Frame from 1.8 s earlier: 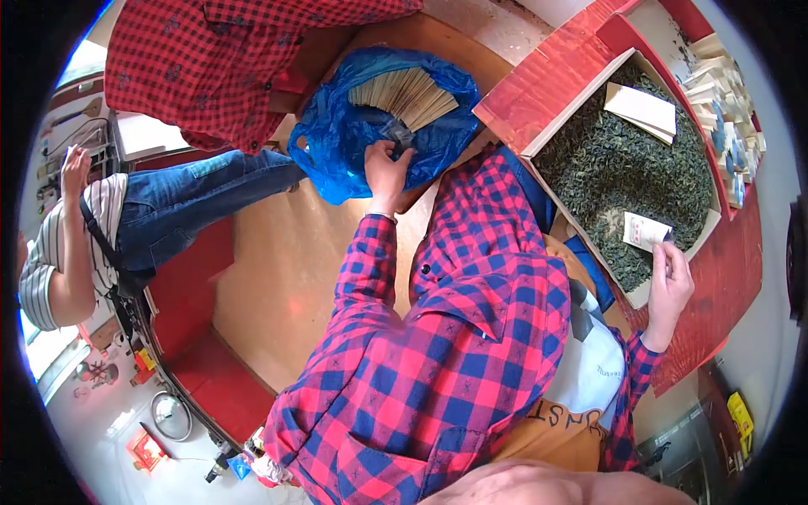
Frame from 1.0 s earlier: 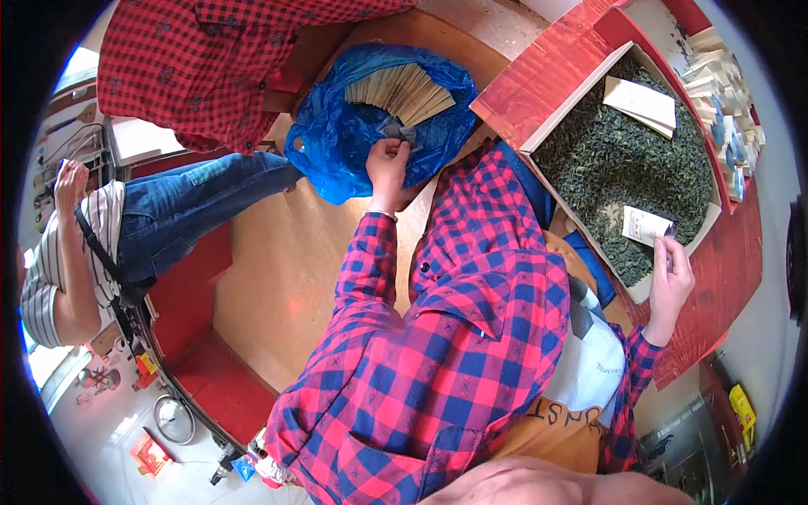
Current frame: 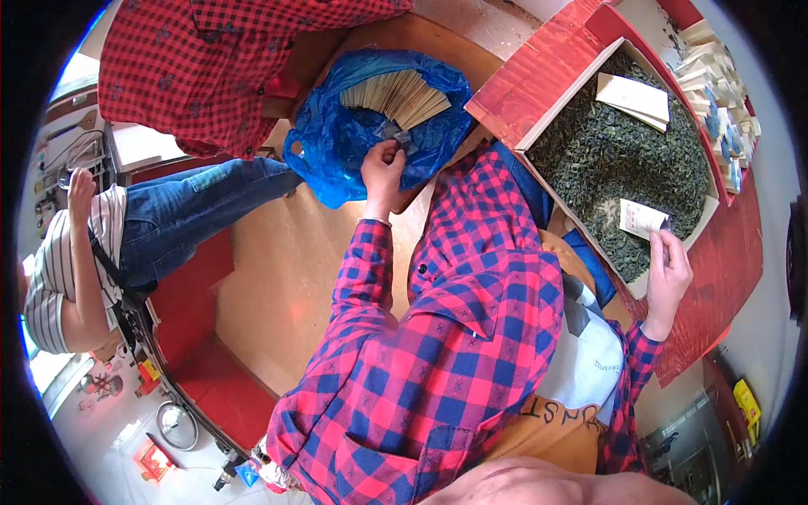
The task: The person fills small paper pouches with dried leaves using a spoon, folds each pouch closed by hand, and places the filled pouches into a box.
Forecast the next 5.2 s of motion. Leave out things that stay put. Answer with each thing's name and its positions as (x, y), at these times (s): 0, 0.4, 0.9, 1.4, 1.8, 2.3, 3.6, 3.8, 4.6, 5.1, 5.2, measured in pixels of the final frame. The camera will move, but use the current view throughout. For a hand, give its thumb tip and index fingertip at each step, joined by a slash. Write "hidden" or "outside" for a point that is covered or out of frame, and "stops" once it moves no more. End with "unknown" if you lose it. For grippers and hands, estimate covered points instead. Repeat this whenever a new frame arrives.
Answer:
printed kraft paper pouch: (643, 220) (642, 221) (642, 221) (642, 221) (642, 221) (650, 217) (644, 225) (643, 221) (648, 224) (661, 226) (643, 227)
left hand: (402, 150)/(394, 146) (408, 151)/(399, 146) (408, 152)/(399, 147) (405, 154)/(388, 147) (406, 158)/(386, 149) (388, 135)/(385, 138) (619, 239)/(640, 207) (615, 238)/(635, 205) (613, 235)/(630, 207) stops

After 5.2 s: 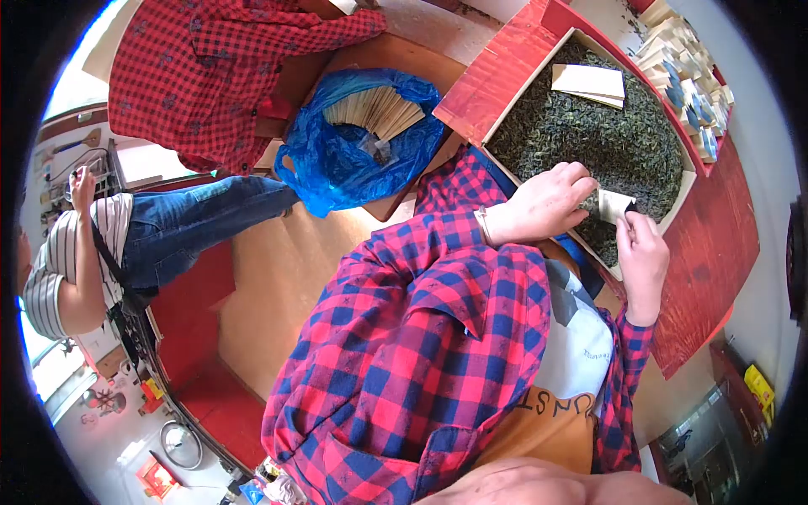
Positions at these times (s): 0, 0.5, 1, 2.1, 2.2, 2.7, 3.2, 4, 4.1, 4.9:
printed kraft paper pouch: (615, 206) (617, 195) (607, 203) (643, 5) (648, 5) (650, 13) stops
left hand: (582, 216)/(594, 189) (584, 217)/(595, 186) (585, 218)/(603, 186) outside outside (653, 8)/outside (670, 19)/(668, 15) (380, 165)/(371, 164) (384, 162)/(368, 158) (389, 161)/(378, 160)
right hand: (625, 221)/(630, 216) (623, 223)/(628, 216) (619, 230)/(620, 225) (644, 220)/(645, 220) (643, 219)/(644, 218) (634, 221)/(640, 216) (636, 218)/(640, 216) (623, 211)/(625, 208) (622, 209)/(624, 204) (624, 215)/(632, 199)

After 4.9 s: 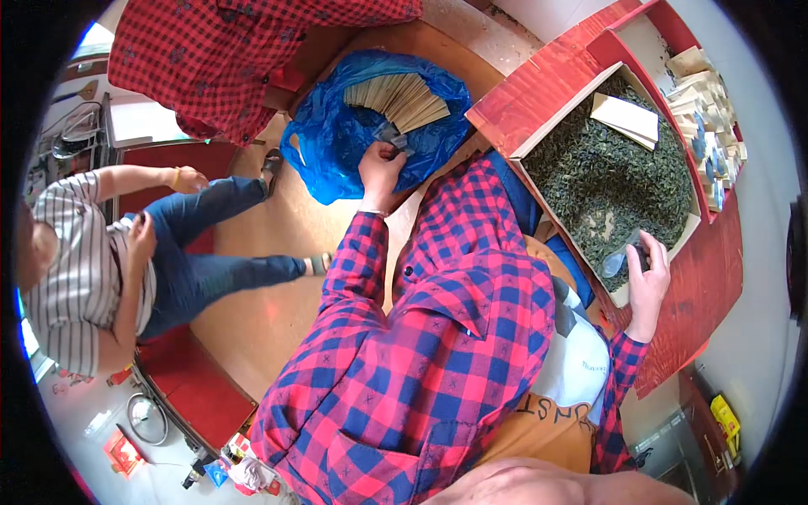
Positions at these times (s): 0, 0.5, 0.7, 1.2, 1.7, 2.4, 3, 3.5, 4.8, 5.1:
small clear plastic packet with dark contents: (391, 140) (493, 148) (624, 239) (681, 311) (683, 453) (676, 455) (713, 318) (711, 301) (668, 248) (625, 228)
clear plastic spoon: (621, 256) (612, 239) stops
left hand: (404, 154)/(391, 151) (492, 157)/(486, 141) (606, 243)/(621, 222) (663, 314)/(679, 295) (668, 447)/(672, 443) (664, 445)/(672, 444) (687, 314)/(700, 294) (683, 283)/(700, 276) (653, 231)/(657, 228) (608, 238)/(629, 214)
right hand: (634, 248)/(643, 234) (643, 245)/(649, 223) (634, 263)/(638, 216) (669, 310)/(682, 297) (668, 467)/(666, 471) (664, 457)/(668, 474) (692, 323)/(716, 306) (689, 307)/(717, 294) (655, 254)/(665, 244) (628, 239)/(635, 230)

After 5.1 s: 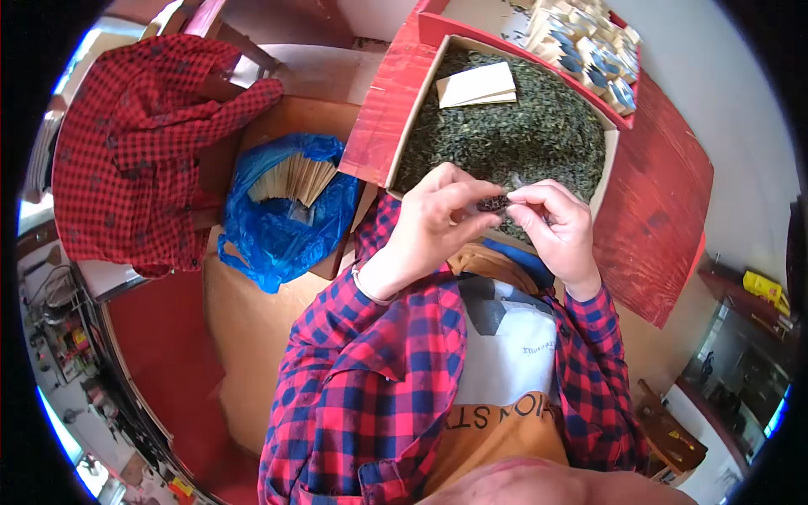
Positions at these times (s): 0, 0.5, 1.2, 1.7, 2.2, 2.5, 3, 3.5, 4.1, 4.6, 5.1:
small clear plastic packet with dark contents: (494, 203) (326, 193) (302, 215) stops
clear plastic spoon: (528, 206) (528, 206) (528, 206) (528, 206) (522, 191) (536, 187) (541, 205) (556, 210) hidden hidden (579, 208)
kraft paper pouch with foil lining: (476, 83) (476, 83) (476, 83) (476, 83) (476, 83) (476, 83) (486, 87) (501, 99) (548, 208) stops
left hand: (490, 219)/(495, 185) (324, 204)/(316, 197) (306, 219)/(299, 221) (288, 211)/(287, 210) (486, 205)/(495, 193) (473, 151)/(473, 138) (472, 114)/(473, 69) (511, 149)/(508, 98) (529, 203)/(556, 200) (520, 186)/(549, 199) (527, 186)/(547, 195)
right hand: (514, 208)/(515, 195) (516, 208)/(512, 202) (542, 216)/(538, 208) (589, 208)/(583, 199) (520, 197)/(532, 201) (542, 197)/(549, 198) (552, 207)/(560, 189) (588, 201)/(591, 189) (576, 218)/(601, 197) (570, 216)/(598, 208) (559, 221)/(589, 217)

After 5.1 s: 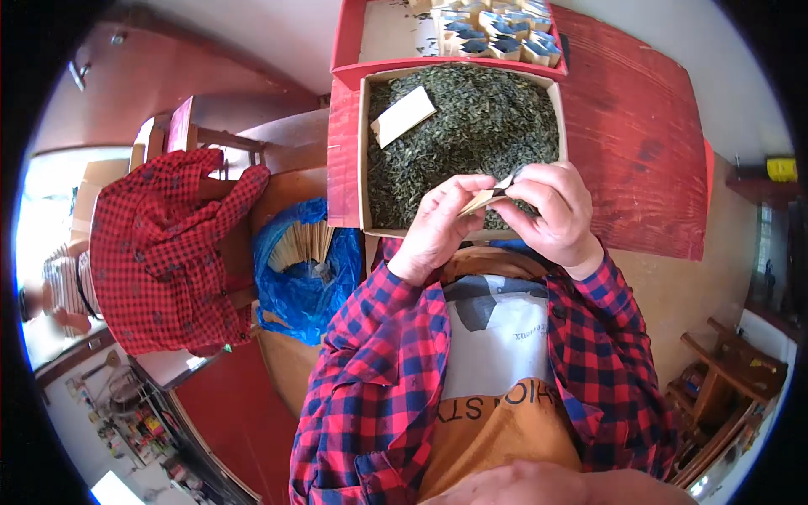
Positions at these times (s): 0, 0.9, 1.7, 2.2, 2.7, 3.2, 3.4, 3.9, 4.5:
clear plastic spoon: (508, 182) hidden (508, 176) (505, 179) (499, 184) (495, 188) (490, 187) (459, 172) (483, 154)
kraft paper pouch with foil lining: (482, 198) (508, 189) (503, 200) (494, 205) (481, 197) (459, 185) (443, 181) stops
left hand: (454, 184)/(488, 181) (493, 202)/(492, 180) (497, 224)/(485, 178) (486, 227)/(485, 180) (480, 223)/(469, 179) (472, 214)/(449, 172) (460, 208)/(434, 169) (456, 204)/(427, 166) (457, 208)/(427, 169)
right hand: (497, 202)/(511, 187) (516, 203)/(510, 191) (501, 220)/(492, 197) (497, 229)/(495, 209) (515, 199)/(507, 184) (517, 180)/(520, 179) (518, 184)/(525, 187) (472, 193)/(464, 182) (493, 161)/(491, 152)

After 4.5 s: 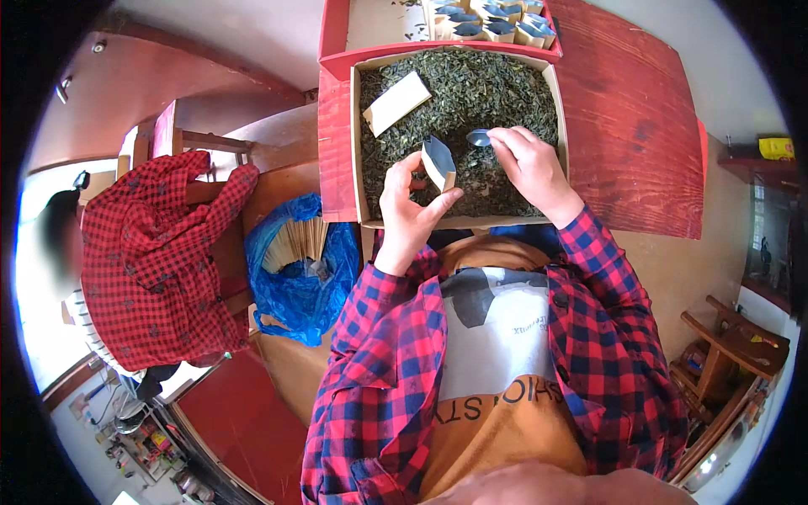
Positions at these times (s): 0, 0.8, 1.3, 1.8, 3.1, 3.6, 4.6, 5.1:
clear plastic spoon: (484, 138) (503, 153) (486, 156) (482, 168) (514, 159) (498, 189) (506, 172) (497, 158)
kraft paper pouch with foil lining: (438, 164) (453, 171) (454, 173) (451, 173) (451, 169) (452, 173) (453, 174) (447, 170)
left hand: (458, 194)/(425, 155) (459, 193)/(437, 154) (460, 194)/(439, 155) (461, 192)/(439, 154) (462, 191)/(436, 154) (461, 192)/(438, 156) (462, 194)/(443, 152) (457, 189)/(431, 153)
right hand: (494, 144)/(491, 136) (526, 138)/(517, 141) (508, 175)/(503, 161) (492, 177)/(490, 169) (527, 163)/(524, 156) (511, 170)/(506, 174) (530, 166)/(525, 159) (507, 166)/(504, 157)

